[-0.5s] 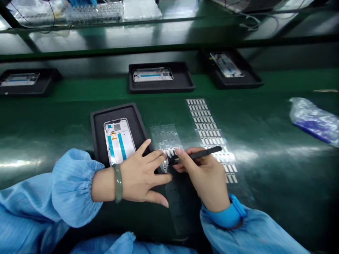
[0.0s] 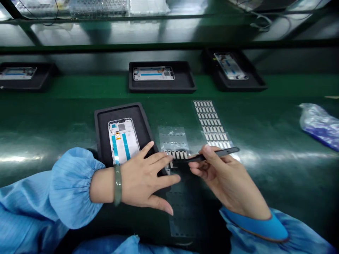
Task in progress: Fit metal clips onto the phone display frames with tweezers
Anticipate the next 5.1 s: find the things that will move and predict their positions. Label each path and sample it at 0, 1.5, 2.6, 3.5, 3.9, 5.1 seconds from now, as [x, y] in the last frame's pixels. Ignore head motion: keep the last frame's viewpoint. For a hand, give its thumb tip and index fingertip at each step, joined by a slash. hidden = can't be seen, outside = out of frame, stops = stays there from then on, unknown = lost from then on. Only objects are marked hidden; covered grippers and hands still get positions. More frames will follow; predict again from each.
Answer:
black tweezers: [208, 156] [154, 134] [148, 139] [159, 130] [146, 128] [147, 129]
small metal clip: [171, 162] [127, 135] [122, 142] stops
left hand: [175, 217]/[179, 177] [128, 167]/[126, 144] [121, 157]/[122, 148] [122, 152]/[126, 143] [121, 156]/[126, 144] [120, 156]/[126, 143]
right hand: [199, 145]/[202, 151] [138, 129]/[149, 133] [130, 136]/[140, 139] [138, 126]/[146, 127] [130, 129]/[135, 128] [128, 130]/[134, 130]

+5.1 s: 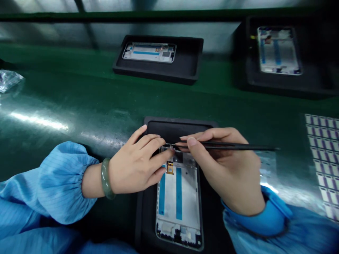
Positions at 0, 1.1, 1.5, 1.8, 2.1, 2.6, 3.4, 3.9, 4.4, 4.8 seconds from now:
black tweezers: [224, 147] [222, 152] [220, 147] [227, 149] [222, 149] [211, 138] [211, 143] [239, 154] outside hidden
black tray with phone frame: [179, 188] [179, 188] [179, 188] [179, 188] [179, 188] [179, 188] [179, 188] [184, 193] hidden hidden
black tray with yellow-tabbed phone frame: [286, 56] [286, 56] [286, 56] [286, 56] [286, 56] [286, 56] [286, 56] [286, 56] [195, 46] [190, 95]
left hand: [164, 166]/[173, 152] [167, 166]/[175, 151] [167, 166]/[174, 151] [168, 166]/[175, 152] [169, 167]/[176, 152] [168, 165]/[174, 151] [167, 164]/[174, 150] [157, 143]/[158, 120] [170, 77]/[172, 72] [163, 131]/[159, 127]
right hand: [187, 138]/[195, 139] [184, 144]/[191, 141] [185, 142]/[192, 141] [188, 141]/[198, 141] [183, 141]/[191, 140] [180, 135]/[185, 135] [187, 137]/[191, 138] [217, 150]/[234, 159] unknown

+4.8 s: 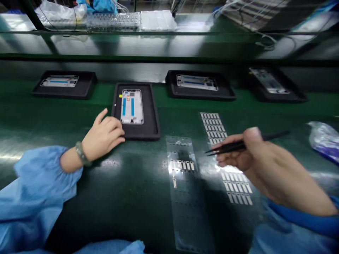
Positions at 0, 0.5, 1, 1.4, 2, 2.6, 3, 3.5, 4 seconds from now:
black tweezers: [247, 143] [212, 185] [211, 180] [199, 160] [160, 145] [157, 149] stops
black tray with yellow-tabbed phone frame: [136, 110] [137, 181] [136, 182] [138, 184] [139, 174] stops
small metal clip: [175, 183] [175, 183] [179, 185] [177, 170] [132, 149] [129, 152] stops
left hand: [125, 137]/[123, 135] [157, 248]/[155, 227] [177, 223]/[173, 195] [141, 186]/[143, 158] [130, 169]/[126, 159] [131, 169]/[126, 160] [130, 169]/[125, 160] [130, 169]/[127, 159] [129, 163]/[131, 155]
right hand: [240, 126]/[220, 142] [188, 177]/[196, 178] [190, 174]/[192, 171] [189, 155]/[188, 158] [141, 142]/[146, 144] [137, 145]/[141, 150] [137, 146]/[141, 151] [137, 148]/[141, 152] [139, 147]/[143, 148]

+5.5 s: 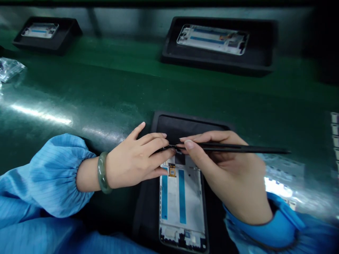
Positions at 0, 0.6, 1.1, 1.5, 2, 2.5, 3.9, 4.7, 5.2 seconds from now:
black tweezers: [229, 148] [232, 150] [230, 153] [230, 155] [217, 154] [233, 150] [227, 147] [231, 144] [209, 145]
left hand: [169, 171]/[174, 151] [168, 170]/[174, 151] [168, 169]/[174, 152] [169, 169]/[174, 151] [170, 169]/[174, 151] [174, 183]/[175, 152] [173, 184]/[175, 151] unknown
right hand: [185, 141]/[190, 140] [187, 140]/[193, 140] [186, 142]/[192, 142] [185, 144]/[190, 142] [182, 144]/[181, 144] [187, 142]/[195, 141] [181, 142]/[188, 140] [186, 141]/[193, 139] [180, 144]/[179, 143]

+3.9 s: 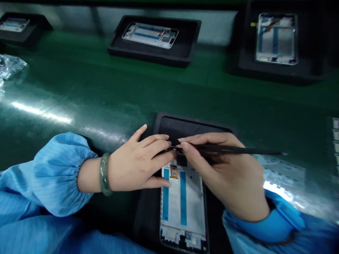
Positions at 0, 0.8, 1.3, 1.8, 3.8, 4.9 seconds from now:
black tweezers: [229, 150] [233, 147] [211, 148] [217, 143] hidden outside
black tray with yellow-tabbed phone frame: [280, 42] [280, 42] [280, 42] [280, 42] [192, 130] [183, 188]
right hand: [182, 143]/[190, 142] [188, 143]/[195, 141] [181, 146]/[181, 145] [182, 141]/[186, 141] outside outside/[338, 222]

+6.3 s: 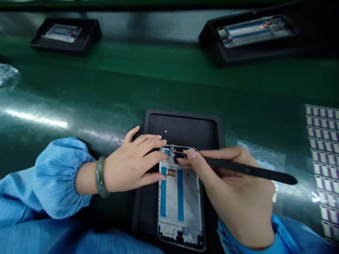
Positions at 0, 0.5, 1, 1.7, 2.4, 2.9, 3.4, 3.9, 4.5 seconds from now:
black tweezers: [233, 167] [232, 168] [259, 151] [226, 152] [228, 153] [230, 155] [233, 156] [225, 155] [217, 150]
left hand: [167, 175]/[166, 159] [166, 170]/[173, 156] [166, 169]/[173, 154] [166, 171]/[173, 152] [166, 171]/[174, 152] [167, 171]/[173, 152] [173, 184]/[174, 151] stops
right hand: [189, 151]/[199, 158] [187, 151]/[199, 157] [200, 139]/[211, 137] [185, 145]/[196, 143] [184, 144]/[197, 144] [186, 146]/[198, 145] [186, 147]/[198, 144] [181, 147]/[190, 144] [178, 145]/[184, 142]

